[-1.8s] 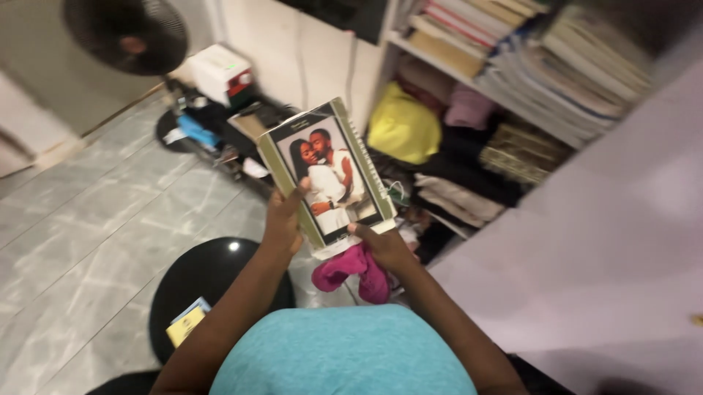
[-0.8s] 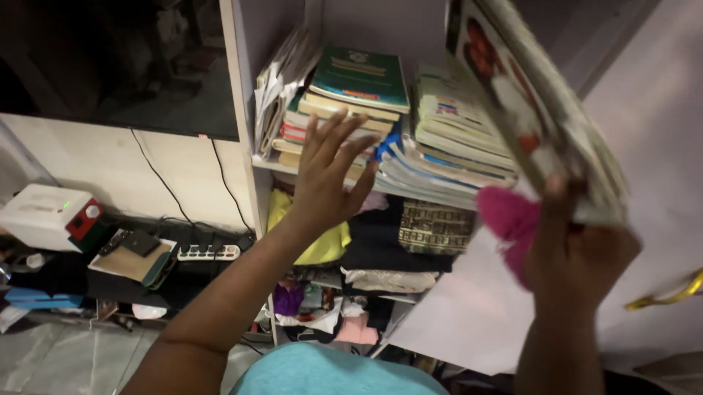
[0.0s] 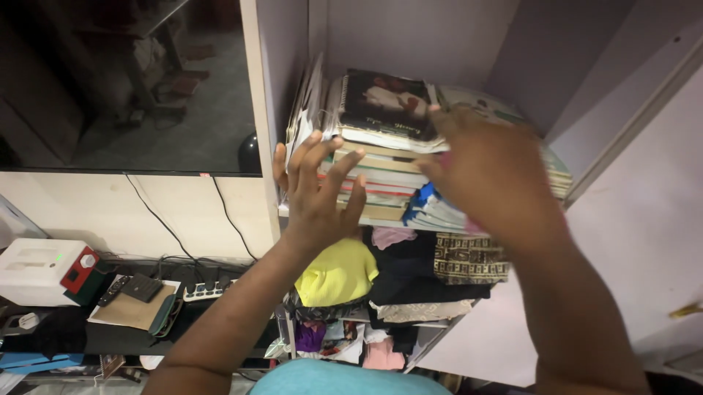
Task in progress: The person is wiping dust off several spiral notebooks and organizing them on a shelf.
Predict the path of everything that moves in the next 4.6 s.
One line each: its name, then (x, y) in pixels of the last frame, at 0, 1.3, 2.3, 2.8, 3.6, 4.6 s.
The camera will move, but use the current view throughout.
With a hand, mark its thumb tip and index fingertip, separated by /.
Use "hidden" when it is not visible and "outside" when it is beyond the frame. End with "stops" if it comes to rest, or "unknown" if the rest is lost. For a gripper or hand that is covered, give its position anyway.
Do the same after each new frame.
pink cloth: (477, 225) outside outside outside outside outside
left hand: (361, 178)/(360, 153) outside outside outside outside outside
right hand: (417, 163)/(437, 112) outside outside outside outside outside

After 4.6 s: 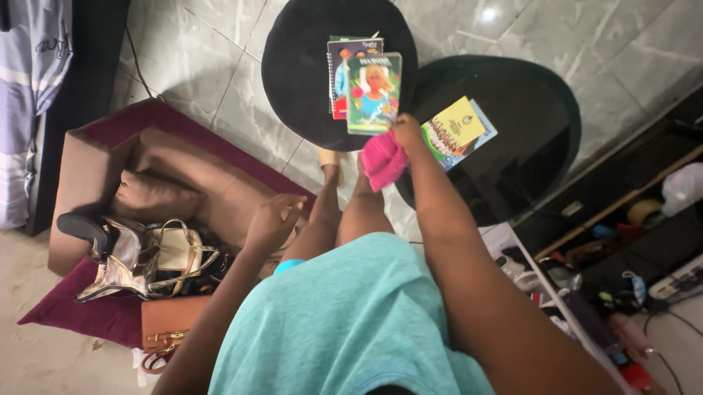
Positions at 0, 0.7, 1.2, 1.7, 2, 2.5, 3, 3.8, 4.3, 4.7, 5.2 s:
pink cloth: (383, 159) (385, 217) (617, 213) (411, 366) (556, 374) (377, 260) (574, 238) (392, 325) (443, 296) (466, 277) (380, 238)
green 'Diamond' spiral notebook: (373, 93) (336, 83) (381, 71) (521, 68) (477, 110) (432, 39) (441, 82) (458, 116) (436, 118) (432, 122) (426, 83)
left hand: (299, 205)/(302, 197) (324, 171)/(323, 145) (336, 168)/(342, 135) (383, 175)/(397, 172) (384, 216)/(409, 218) (323, 173)/(381, 167) (324, 213)/(400, 185) (344, 234)/(425, 222) (356, 221)/(406, 205) (347, 222)/(396, 205) (323, 203)/(346, 171)
right hand: (387, 125)/(395, 124) (390, 164)/(386, 140) outside (363, 373)/(402, 360) (575, 349)/outside (376, 278)/(420, 242) (590, 203)/outside (383, 351)/(349, 330) (411, 300)/(438, 293) (446, 266)/(493, 205) (451, 366)/(537, 320)

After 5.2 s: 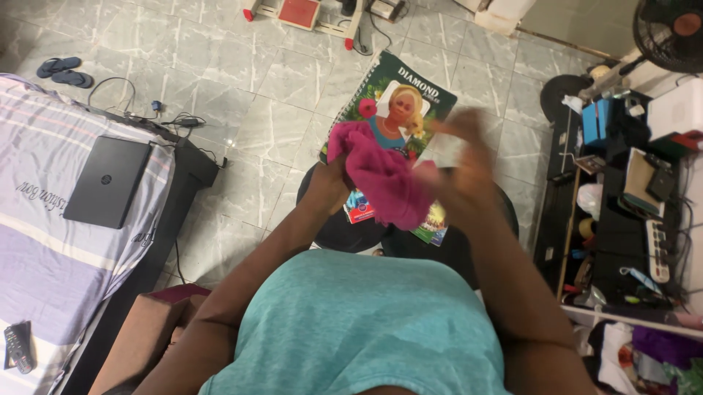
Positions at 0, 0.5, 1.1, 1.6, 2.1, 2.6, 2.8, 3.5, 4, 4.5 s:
pink cloth: (381, 176) (392, 174) (366, 161) (382, 150) (433, 170) (434, 176) (367, 150) (386, 127) (390, 114) (441, 133)
green 'Diamond' spiral notebook: (393, 118) (396, 112) (385, 105) (394, 102) (383, 91) (414, 105) (385, 105) (412, 126) (377, 110) (374, 93)
left hand: (350, 153)/(359, 141) (365, 176)/(367, 152) (354, 164)/(360, 155) (333, 127)/(375, 119) (337, 123)/(370, 114) (362, 125)/(329, 89) (338, 100)/(374, 100) (368, 134)/(389, 141) (332, 118)/(378, 128) (323, 93)/(367, 75)
right hand: (417, 175)/(436, 132) (386, 212)/(387, 166) (376, 223)/(365, 169) (363, 181)/(357, 137) (446, 136)/(447, 112) (430, 126)/(438, 105) (358, 173)/(363, 140) (374, 143)/(369, 114) (376, 138)/(376, 117) (431, 136)/(437, 111)

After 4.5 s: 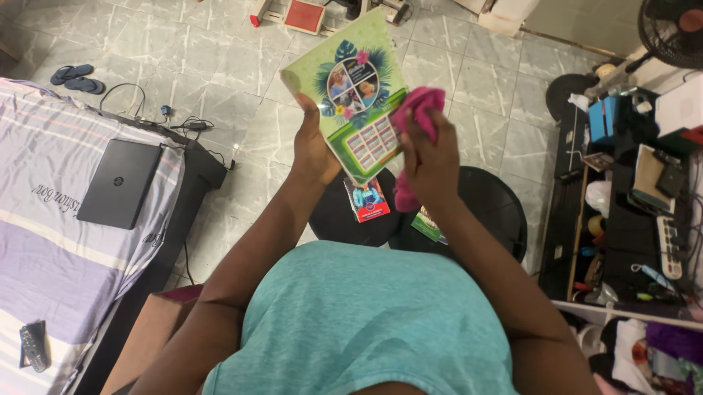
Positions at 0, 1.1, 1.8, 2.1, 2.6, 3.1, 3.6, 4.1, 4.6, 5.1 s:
pink cloth: (417, 132) (523, 297) outside outside hidden hidden hidden outside outside (493, 317)
green 'Diamond' spiral notebook: (351, 97) (572, 160) outside outside hidden hidden hidden hidden hidden hidden
left hand: (301, 98)/(345, 81) (523, 127)/(566, 126) outside outside unknown
right hand: (408, 135)/(411, 111) (545, 284)/(541, 275) (666, 383)/(664, 360) outside unknown

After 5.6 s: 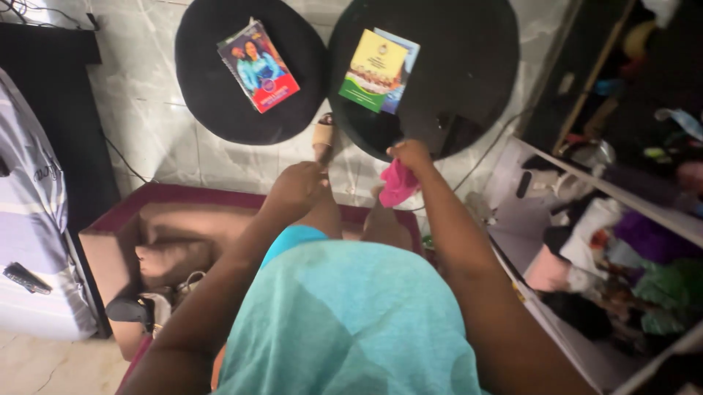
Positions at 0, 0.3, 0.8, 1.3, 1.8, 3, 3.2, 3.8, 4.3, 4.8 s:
pink cloth: (398, 183) (349, 144) (335, 133) (307, 123) (333, 161) (333, 205) (381, 166) (343, 165) (519, 17) (385, 126)
red and purple spiral notebook with couple in blue: (258, 67) (258, 67) (258, 67) (277, 62) (310, 55) (424, 131) (475, 159) (458, 161) (427, 241) (458, 181)
left hand: (324, 185)/(325, 174) (265, 171)/(266, 160) (255, 163)/(257, 154) (253, 168)/(253, 160) (293, 105)/(290, 93) (333, 115)/(388, 62) (337, 135)/(408, 63) (315, 107)/(407, 83) (289, 159)/(404, 67) (323, 114)/(413, 94)
right hand: (388, 150)/(393, 151) (320, 121)/(334, 115) (325, 111)/(331, 112) (299, 91)/(308, 100) (337, 116)/(334, 122) (302, 226)/(323, 143) (369, 165)/(367, 117) (307, 178)/(343, 132) outside (330, 149)/(377, 97)

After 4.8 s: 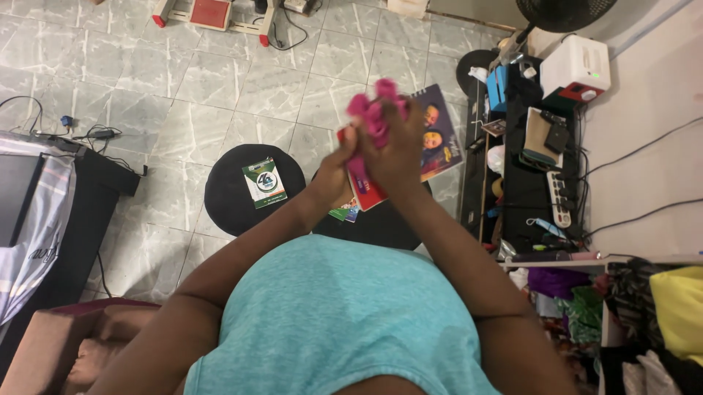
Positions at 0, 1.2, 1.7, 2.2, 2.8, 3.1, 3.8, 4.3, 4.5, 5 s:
pink cloth: (373, 118) (418, 156) (396, 140) (341, 152) (325, 163) (394, 91) (384, 112) (384, 141) (411, 103) (360, 109)
red and purple spiral notebook with couple in blue: (404, 145) (372, 120) (374, 126) (360, 125) (374, 175) (371, 177) (365, 152) (353, 131) (367, 145) (368, 187)
left hand: (342, 128)/(382, 126) (327, 120)/(328, 96) (364, 135)/(372, 126) (336, 129)/(364, 130) (340, 155)/(359, 142) (358, 144)/(383, 166) (336, 117)/(366, 118) (313, 102)/(342, 107) (341, 124)/(360, 126) (358, 186)/(372, 143)
right hand: (351, 128)/(370, 108) (445, 122)/(413, 120) (391, 149)/(396, 114) (324, 165)/(339, 132) (318, 178)/(329, 143) (382, 97)/(410, 66) (367, 119)/(394, 87) (371, 144)/(396, 116) (396, 109)/(427, 83) (347, 123)/(363, 99)

